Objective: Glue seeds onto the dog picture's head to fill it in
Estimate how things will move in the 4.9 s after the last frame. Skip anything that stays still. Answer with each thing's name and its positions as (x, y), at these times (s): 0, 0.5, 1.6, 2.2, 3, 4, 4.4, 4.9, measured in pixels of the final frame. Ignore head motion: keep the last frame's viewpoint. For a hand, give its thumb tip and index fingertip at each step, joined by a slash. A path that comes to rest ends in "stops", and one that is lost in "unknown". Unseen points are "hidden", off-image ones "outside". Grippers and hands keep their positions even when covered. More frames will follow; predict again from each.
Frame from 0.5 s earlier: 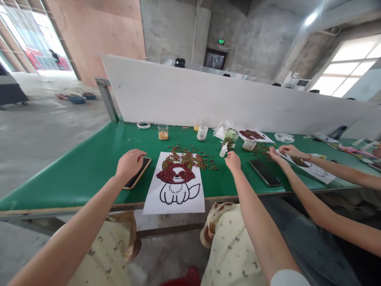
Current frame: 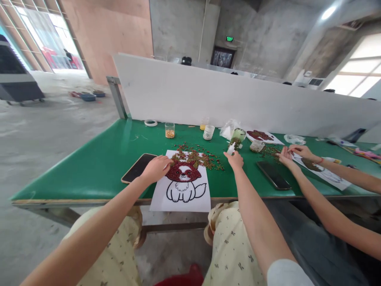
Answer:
left hand: (169, 164)/(173, 164) (184, 169)/(184, 171) (184, 170)/(184, 173) (184, 170)/(183, 173) (171, 159)/(174, 150) (171, 157)/(173, 156) (169, 159)/(173, 155) (173, 158)/(175, 154)
right hand: (225, 153)/(232, 153) (227, 153)/(231, 153) (227, 154)/(231, 153) (227, 154)/(231, 154) (226, 150)/(228, 150) (228, 162)/(228, 165) (210, 157)/(211, 159) (196, 154)/(194, 155)

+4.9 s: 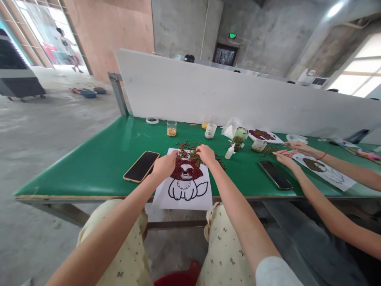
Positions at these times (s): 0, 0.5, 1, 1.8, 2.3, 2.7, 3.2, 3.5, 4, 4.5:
left hand: (175, 156)/(177, 152) (181, 158)/(179, 153) (176, 155)/(174, 154) (183, 167)/(188, 167) (185, 156)/(186, 157) (180, 154)/(181, 151) (177, 154)/(177, 149) (172, 159)/(175, 149) (173, 159)/(175, 153) (174, 160)/(176, 154)
right hand: (197, 152)/(196, 153) (197, 152)/(197, 155) (183, 166)/(184, 167) (186, 161)/(186, 163) (186, 155)/(185, 156) (181, 150)/(181, 152) (183, 152)/(183, 154) (184, 170)/(185, 172) stops

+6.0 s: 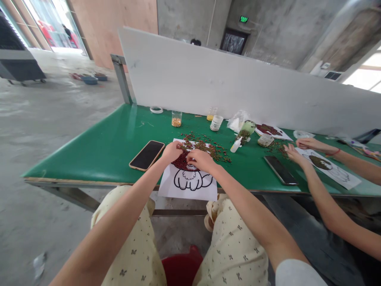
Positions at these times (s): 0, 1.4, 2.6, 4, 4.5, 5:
smartphone in a beige case: (147, 155) (147, 155) (147, 155) (151, 154) (167, 144) (201, 165)
left hand: (180, 151)/(182, 146) (176, 149)/(180, 144) (171, 145)/(178, 144) (152, 145)/(143, 134) (161, 137)/(154, 127) (193, 158)/(189, 148)
right hand: (189, 163)/(189, 163) (209, 147)/(205, 149) (230, 154)/(228, 155) (227, 156)/(229, 158) (222, 148)/(219, 150) (209, 156)/(203, 158)

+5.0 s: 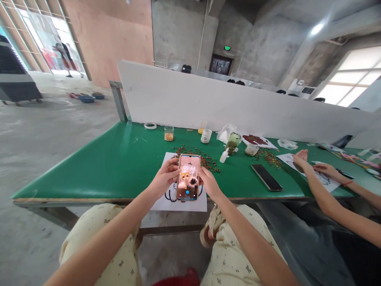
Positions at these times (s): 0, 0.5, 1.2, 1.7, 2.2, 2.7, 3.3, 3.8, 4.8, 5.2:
smartphone in a beige case: (189, 177) (189, 177) (189, 177) (189, 177) (190, 174) (188, 174) (146, 164) (141, 168) stops
left hand: (182, 171)/(179, 162) (182, 171)/(181, 158) (183, 171)/(185, 161) (183, 170)/(187, 163) (184, 167)/(187, 171) (182, 167)/(185, 172) (146, 154)/(145, 161) (137, 164)/(135, 167) (143, 158)/(141, 159) (142, 158)/(141, 159)
right hand: (197, 168)/(193, 170) (197, 167)/(192, 170) (198, 167)/(192, 168) (198, 167)/(192, 169) (199, 165)/(194, 167) (196, 168)/(192, 168) (214, 156)/(211, 157) (211, 158)/(206, 157) (207, 158)/(204, 159) (207, 158)/(205, 159)

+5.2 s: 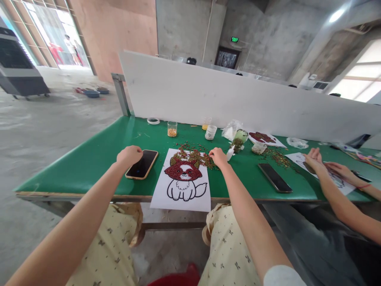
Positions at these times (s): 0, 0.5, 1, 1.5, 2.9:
right hand: (211, 155)/(209, 156) (211, 156)/(210, 156) (207, 153)/(205, 154) (184, 173)/(184, 174) (185, 173)/(186, 177)

